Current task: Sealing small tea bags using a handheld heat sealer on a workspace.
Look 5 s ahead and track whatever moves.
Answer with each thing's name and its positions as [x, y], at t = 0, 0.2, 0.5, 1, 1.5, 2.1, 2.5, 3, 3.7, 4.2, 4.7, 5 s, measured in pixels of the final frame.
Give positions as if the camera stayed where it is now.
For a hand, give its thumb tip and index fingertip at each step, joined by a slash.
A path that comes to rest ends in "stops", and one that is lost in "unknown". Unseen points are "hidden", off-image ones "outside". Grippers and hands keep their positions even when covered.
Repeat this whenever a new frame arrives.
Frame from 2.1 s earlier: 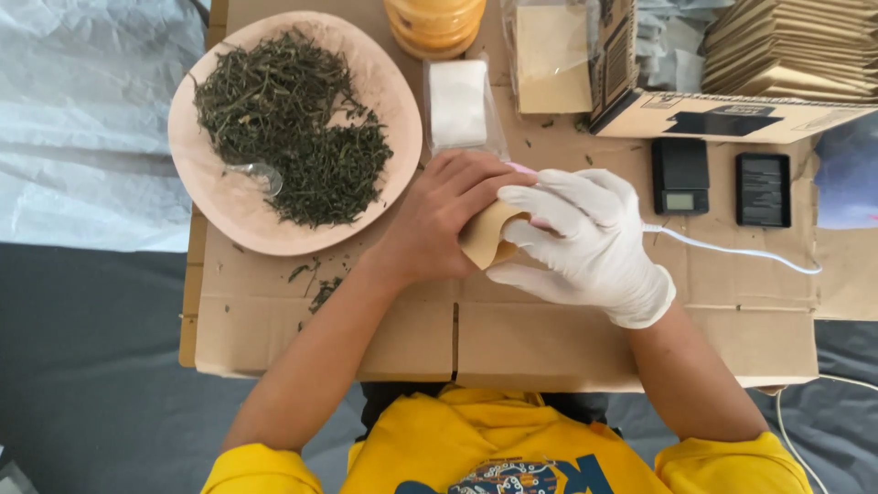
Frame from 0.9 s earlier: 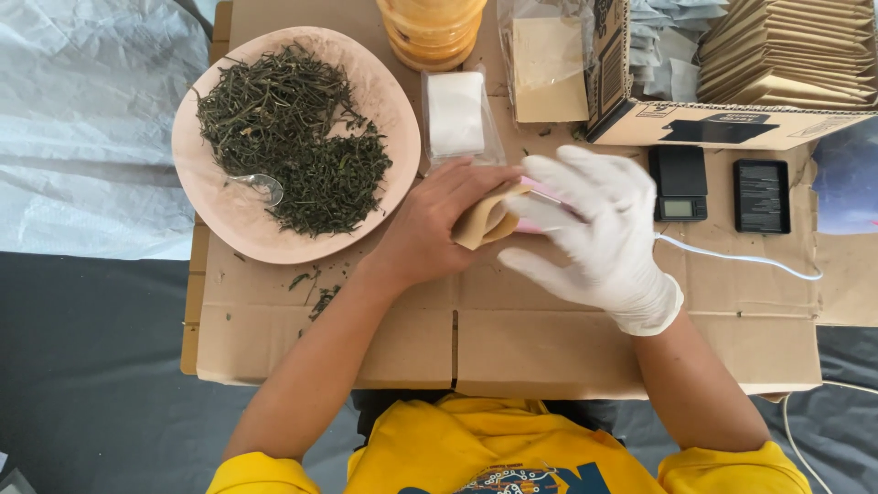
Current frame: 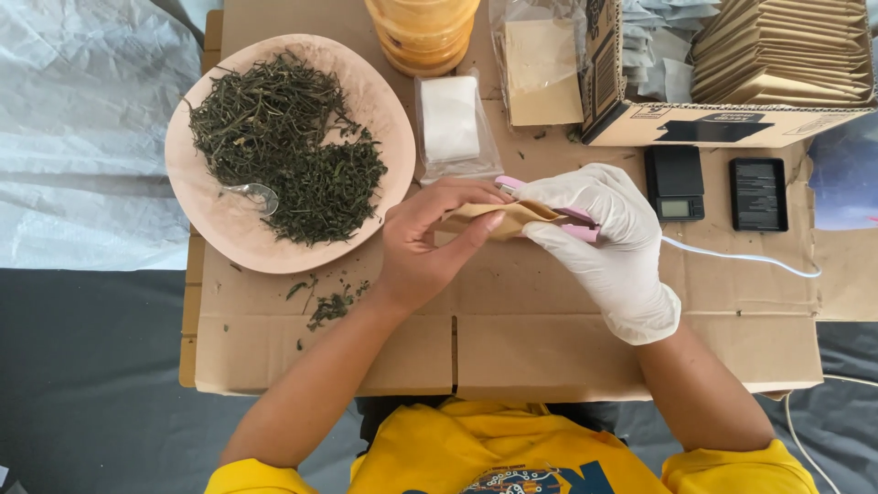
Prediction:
brown kraft paper pouch: [502, 218] [499, 217] [497, 229] [492, 230] [508, 207] [522, 214] [525, 224] [515, 241] [520, 245] [526, 246] [527, 247] [528, 254]
left hand: [504, 216]/[499, 201] [495, 206]/[488, 190] [513, 216]/[503, 182] [495, 202]/[489, 189] [512, 232]/[506, 217] [520, 239]/[513, 237] [519, 250]/[512, 244] [512, 233]/[509, 218] [522, 203]/[521, 186] [508, 203]/[510, 182] [510, 206]/[514, 187] [511, 215]/[515, 194]
right hand: [514, 224]/[522, 188] [535, 209]/[544, 190] [532, 198]/[544, 187] [497, 233]/[502, 208] [513, 209]/[523, 185] [502, 219]/[512, 198] [530, 210]/[534, 195] [501, 231]/[508, 209] [536, 203]/[543, 182] [537, 202]/[544, 183] [538, 209]/[548, 188] [520, 207]/[523, 180]

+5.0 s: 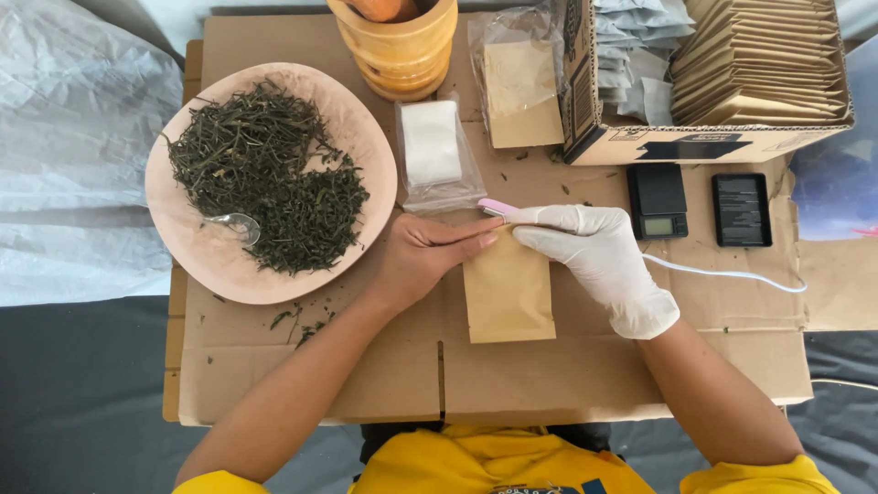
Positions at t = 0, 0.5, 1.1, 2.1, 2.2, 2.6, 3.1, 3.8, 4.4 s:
brown kraft paper pouch: [508, 281] [499, 307] [507, 299] [499, 283] [495, 283] [496, 304] [499, 307] [566, 284] [503, 331]
left hand: [490, 243]/[493, 221] [484, 254]/[489, 238] [492, 250]/[498, 225] [491, 241]/[498, 229] [494, 249]/[499, 244] [493, 265]/[496, 262] [496, 268]/[502, 261] [431, 206]/[448, 214] [502, 275]/[490, 303]
right hand: [498, 236]/[500, 208] [509, 266]/[508, 238] [524, 258]/[514, 241] [511, 242]/[513, 234] [509, 247]/[511, 239] [510, 261]/[514, 254] [532, 258]/[529, 250] [599, 238]/[595, 235] [517, 282]/[539, 294]

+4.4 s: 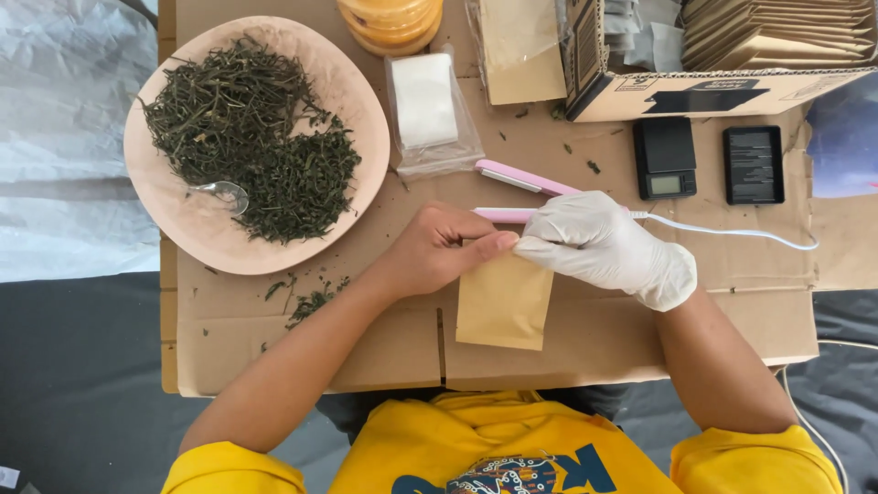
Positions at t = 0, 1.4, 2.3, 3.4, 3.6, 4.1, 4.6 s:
brown kraft paper pouch: [505, 295] [489, 268] [459, 204] [500, 237] [500, 240] [498, 243] [479, 236]
left hand: [503, 238]/[491, 267] [479, 228]/[478, 242] [438, 167]/[444, 156] [486, 198]/[489, 187] [489, 203]/[492, 188] [491, 198]/[490, 190] [464, 188]/[463, 183]
right hand: [518, 244]/[542, 256] [508, 220]/[515, 220] [515, 238]/[514, 157] [520, 212]/[528, 205] [517, 213]/[515, 209] [515, 219]/[524, 204] [518, 214]/[538, 215]

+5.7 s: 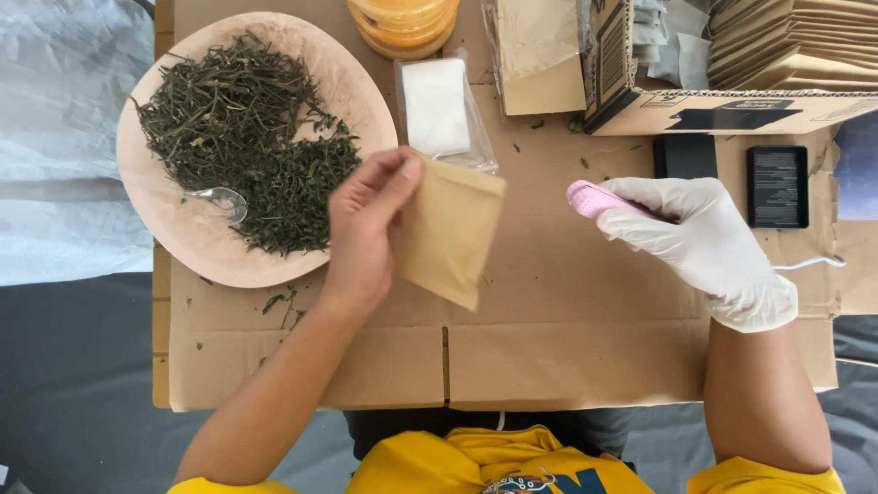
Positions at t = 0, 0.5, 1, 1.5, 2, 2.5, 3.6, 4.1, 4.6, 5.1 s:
brown kraft paper pouch: [449, 231] [478, 295] [483, 271] [500, 281] [507, 276] [507, 281] [489, 255] [447, 212] [522, 263] [527, 264]
pink handheld heat sealer: [616, 207] [566, 252] [570, 248] [563, 251] [558, 234] [556, 237] [585, 220] [629, 187] [559, 221] [559, 224]
left hand: [417, 172]/[421, 167] [521, 247]/[539, 254] [491, 223]/[523, 219] [512, 240]/[506, 248] [500, 230]/[501, 223] [504, 229]/[494, 224] [470, 208]/[469, 213] [406, 169]/[404, 173] [505, 217]/[504, 220] [503, 214]/[498, 225]
right hand: [584, 212]/[576, 210] [530, 276]/[520, 222] [546, 266]/[541, 230] [535, 268]/[528, 238] [532, 249]/[531, 229] [526, 251]/[533, 238] [552, 243]/[554, 213] [602, 194]/[609, 207] [531, 235]/[532, 219] [535, 235]/[540, 221]

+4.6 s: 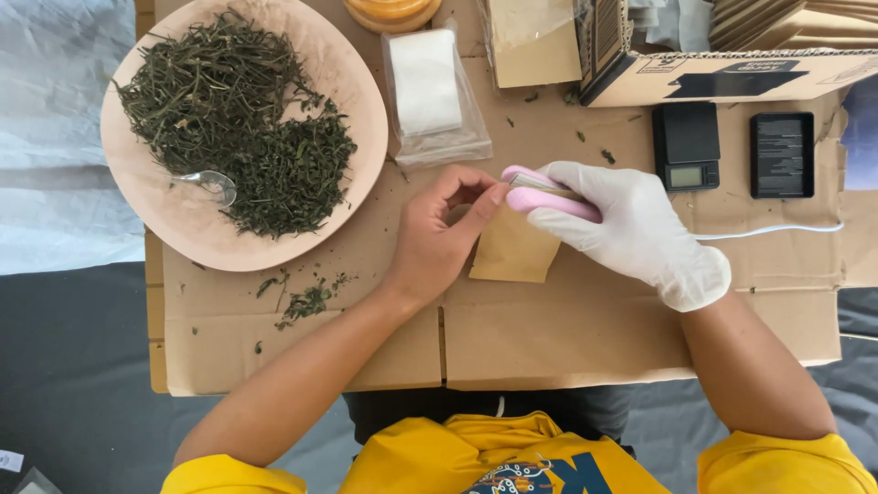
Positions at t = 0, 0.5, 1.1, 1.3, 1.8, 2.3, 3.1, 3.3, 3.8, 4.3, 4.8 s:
brown kraft paper pouch: [517, 240] [522, 241] [502, 220] [512, 208] [531, 226] [549, 228] [505, 242] [507, 290] [485, 266] [486, 188] [471, 194]
pink handheld heat sealer: [556, 196] [556, 200] [563, 183] [576, 176] [554, 192] [562, 184] [596, 171] [577, 230] [561, 238] [566, 188] [548, 210]
left hand: [499, 193]/[498, 197] [497, 190]/[492, 201] [455, 175]/[453, 191] [460, 176]/[458, 184] [493, 193]/[490, 191] [506, 199]/[498, 228] [469, 201]/[468, 220] [496, 237]/[480, 255] [476, 186]/[495, 233] [528, 224]/[535, 252] [523, 225]/[525, 248]
right hand: [526, 211]/[528, 195] [532, 212]/[537, 198] [547, 187]/[550, 211] [561, 176]/[560, 212] [526, 206]/[525, 186] [549, 190]/[549, 188] [585, 161]/[580, 193] [560, 249]/[547, 229] [530, 243]/[580, 239] [538, 171]/[565, 223] [507, 216]/[521, 229]

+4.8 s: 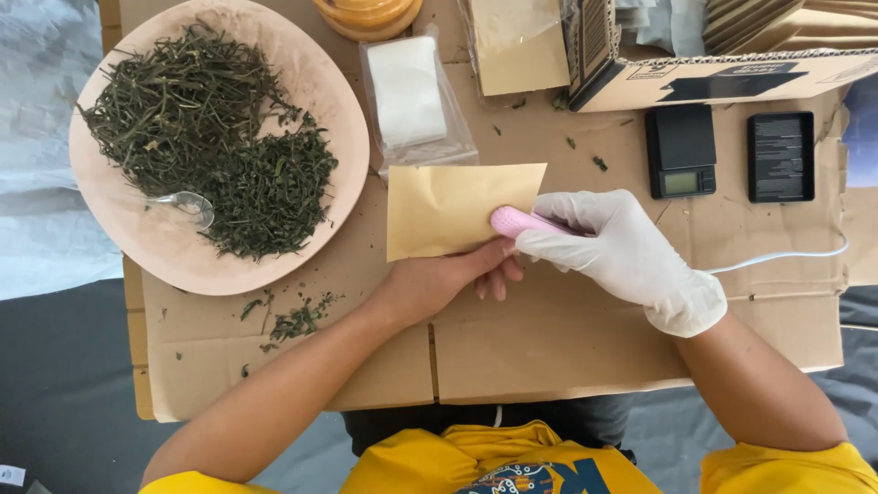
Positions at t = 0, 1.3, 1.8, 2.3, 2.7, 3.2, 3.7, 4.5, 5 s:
brown kraft paper pouch: [457, 210] [438, 190] [453, 198] [455, 180] [451, 170] [461, 162] [456, 154] [459, 148] [474, 140]
pink handheld heat sealer: [536, 228] [568, 202] [539, 225] [550, 191] [562, 182] [536, 205] [563, 166] [520, 195] [553, 182]
left hand: [511, 241]/[515, 265] [496, 232]/[503, 251] [504, 238]/[506, 264] [501, 238]/[496, 271] [499, 230]/[494, 259] [506, 217]/[500, 239] [501, 218]/[495, 245] [501, 189]/[506, 186] [510, 206]/[509, 222]
right hand: [493, 235]/[508, 248] [542, 186]/[577, 229] [506, 239]/[515, 224] [541, 189]/[536, 200] [531, 184]/[537, 213] [519, 197]/[528, 216] [540, 154]/[545, 189] [489, 195]/[503, 176] [529, 180]/[531, 198]

